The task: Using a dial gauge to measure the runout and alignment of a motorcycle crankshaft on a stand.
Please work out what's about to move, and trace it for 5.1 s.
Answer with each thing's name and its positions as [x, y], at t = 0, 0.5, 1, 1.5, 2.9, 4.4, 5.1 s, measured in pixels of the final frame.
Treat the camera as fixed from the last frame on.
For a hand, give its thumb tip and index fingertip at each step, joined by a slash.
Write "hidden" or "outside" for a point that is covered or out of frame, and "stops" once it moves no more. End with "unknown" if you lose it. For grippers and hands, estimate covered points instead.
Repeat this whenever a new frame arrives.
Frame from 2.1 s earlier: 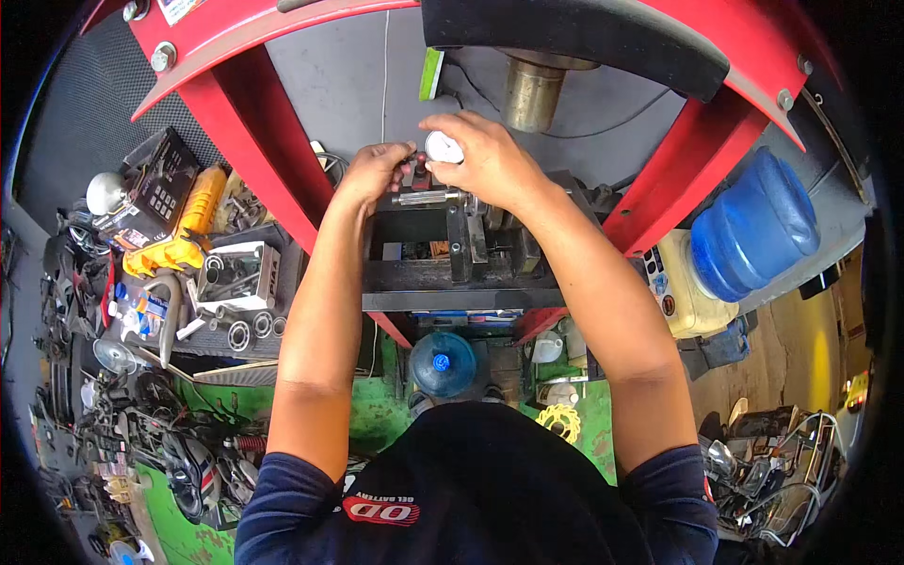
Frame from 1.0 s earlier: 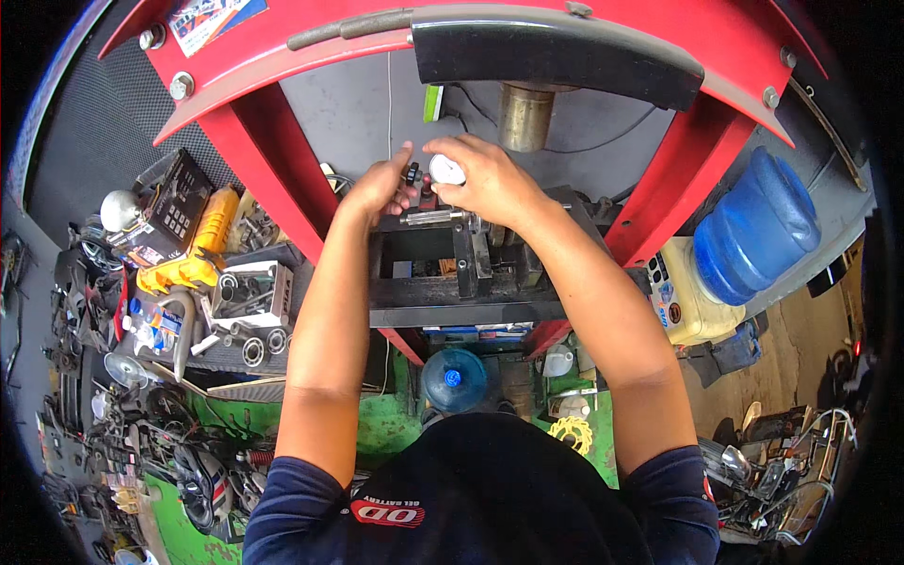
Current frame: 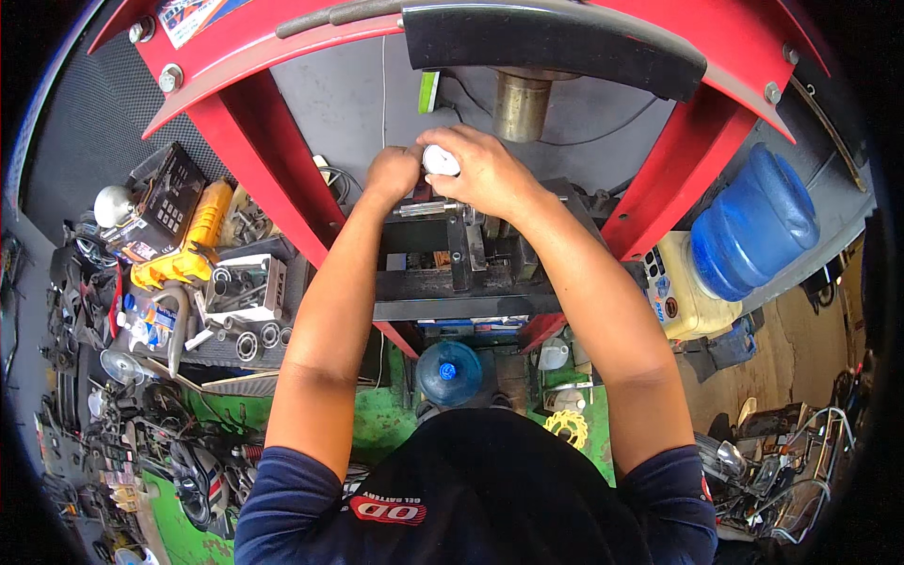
left hand: [418, 146]/[415, 161] [413, 146]/[416, 159] [410, 145]/[415, 158] [402, 133]/[407, 162] [422, 197]/[413, 182] [395, 188]/[396, 182] [357, 202]/[368, 203]
right hand: [436, 178]/[426, 141] [435, 178]/[426, 141] [434, 177]/[424, 140] [433, 179]/[424, 138] [578, 329]/[578, 315] [565, 346]/[562, 336] [513, 326]/[510, 303]

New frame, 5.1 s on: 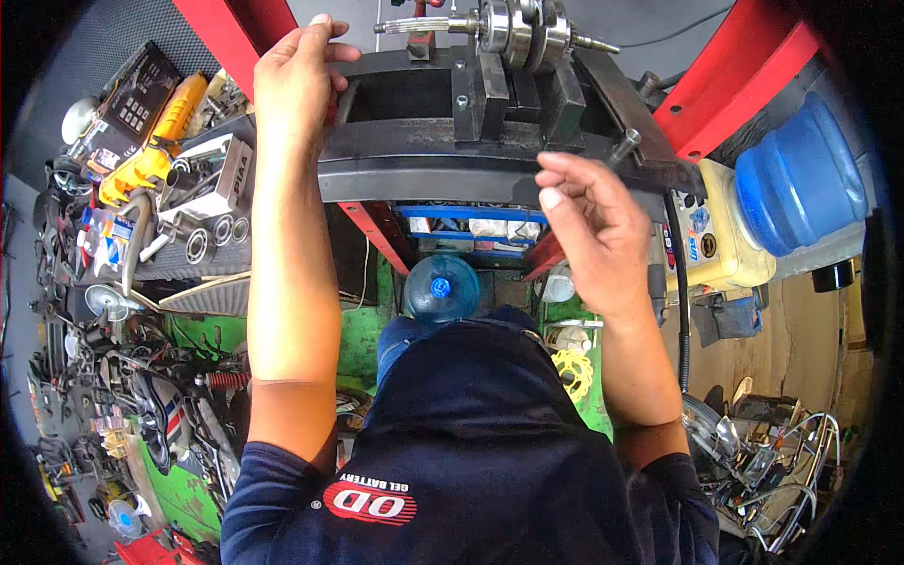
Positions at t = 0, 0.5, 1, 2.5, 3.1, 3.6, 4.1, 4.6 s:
red gauge stand with black knob: [420, 11] [420, 11] [417, 9] [418, 12] outside outside [418, 8] [421, 10]
left hand: [328, 18]/[347, 29] outside outside outside/[422, 0] [452, 31]/[453, 29] outside outside/[414, 14] outside/[415, 18]
right hand: [546, 198]/[544, 161] [557, 167]/[554, 127] [490, 14]/outside outside outside outside outside outside

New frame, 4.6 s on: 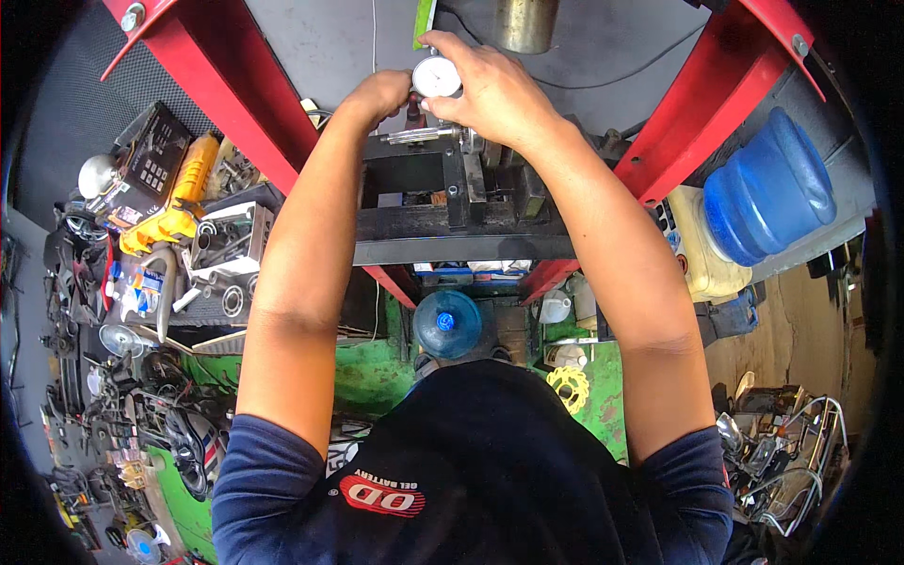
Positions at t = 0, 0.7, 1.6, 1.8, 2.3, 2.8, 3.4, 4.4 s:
left hand: [412, 80]/[409, 102] [405, 76]/[405, 89] [402, 73]/[405, 85] [403, 73]/[406, 85] [402, 74]/[407, 91] [412, 75]/[408, 103] [412, 88]/[408, 94] [409, 89]/[406, 88]

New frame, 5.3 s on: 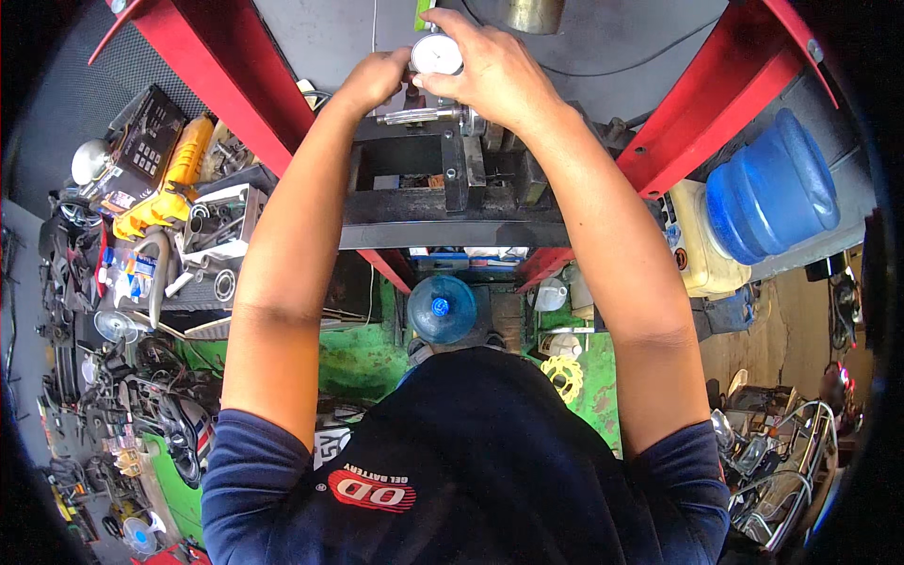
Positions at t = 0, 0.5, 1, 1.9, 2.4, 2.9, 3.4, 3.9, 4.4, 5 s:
left hand: [402, 48]/[400, 76] [402, 55]/[401, 71] [402, 58]/[399, 68] [402, 52]/[401, 72] [370, 63]/[377, 62] [427, 90]/[430, 86] [439, 88]/[432, 86] [440, 88]/[433, 86] [426, 87]/[429, 85] [394, 50]/[397, 64]
right hand: [420, 79]/[425, 18] [423, 78]/[425, 19] [424, 78]/[427, 19] [417, 80]/[426, 13] [462, 89]/[497, 16] [592, 203]/[589, 185] [590, 227]/[589, 213] [587, 231]/[584, 218] [582, 240]/[579, 228] [501, 173]/[513, 130]

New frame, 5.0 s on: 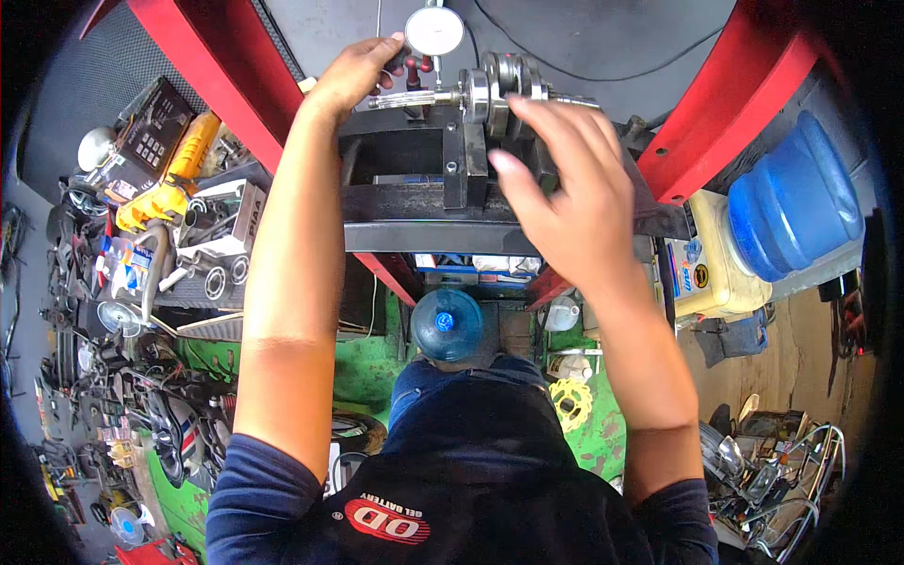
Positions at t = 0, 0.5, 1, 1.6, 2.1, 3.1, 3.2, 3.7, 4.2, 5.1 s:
left hand: [399, 37]/[403, 55] [410, 40]/[409, 59] [419, 55]/[407, 64] [411, 32]/[412, 50] [410, 41]/[403, 74] [425, 58]/[422, 39] [423, 55]/[419, 37] [423, 58]/[415, 42] [410, 36]/[409, 61] [410, 38]/[416, 51]
right hand: [507, 158]/[521, 107] [427, 67]/[454, 3] [431, 53]/[455, 12] [430, 51]/[455, 12] [430, 51]/[455, 11] [431, 36]/outside [424, 42]/[445, 1] [430, 54]/[447, 11] stops

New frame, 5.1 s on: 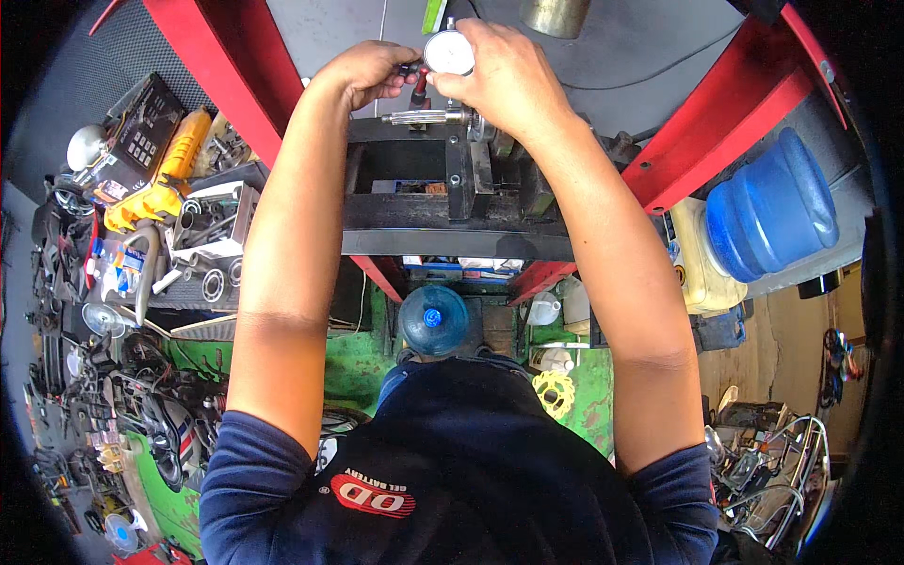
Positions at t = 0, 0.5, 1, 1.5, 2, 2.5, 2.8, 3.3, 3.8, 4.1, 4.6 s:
left hand: [417, 51]/[421, 63] [419, 58]/[425, 60] [414, 45]/[407, 72] [418, 47]/[406, 81] [418, 47]/[411, 70] [417, 53]/[415, 71] [416, 53]/[414, 74] [413, 54]/[413, 71] [386, 45]/[390, 52] [435, 106]/[436, 101] [446, 98]/[445, 100]
right hand: [441, 77]/[460, 31] [440, 74]/[458, 36] [440, 76]/[458, 35] [440, 77]/[460, 28] [440, 77]/[458, 30] [440, 75]/[457, 31] [439, 74]/[456, 31] [440, 77]/[457, 30] [432, 75]/[465, 27] [488, 88]/[512, 39] [593, 213]/[602, 183]

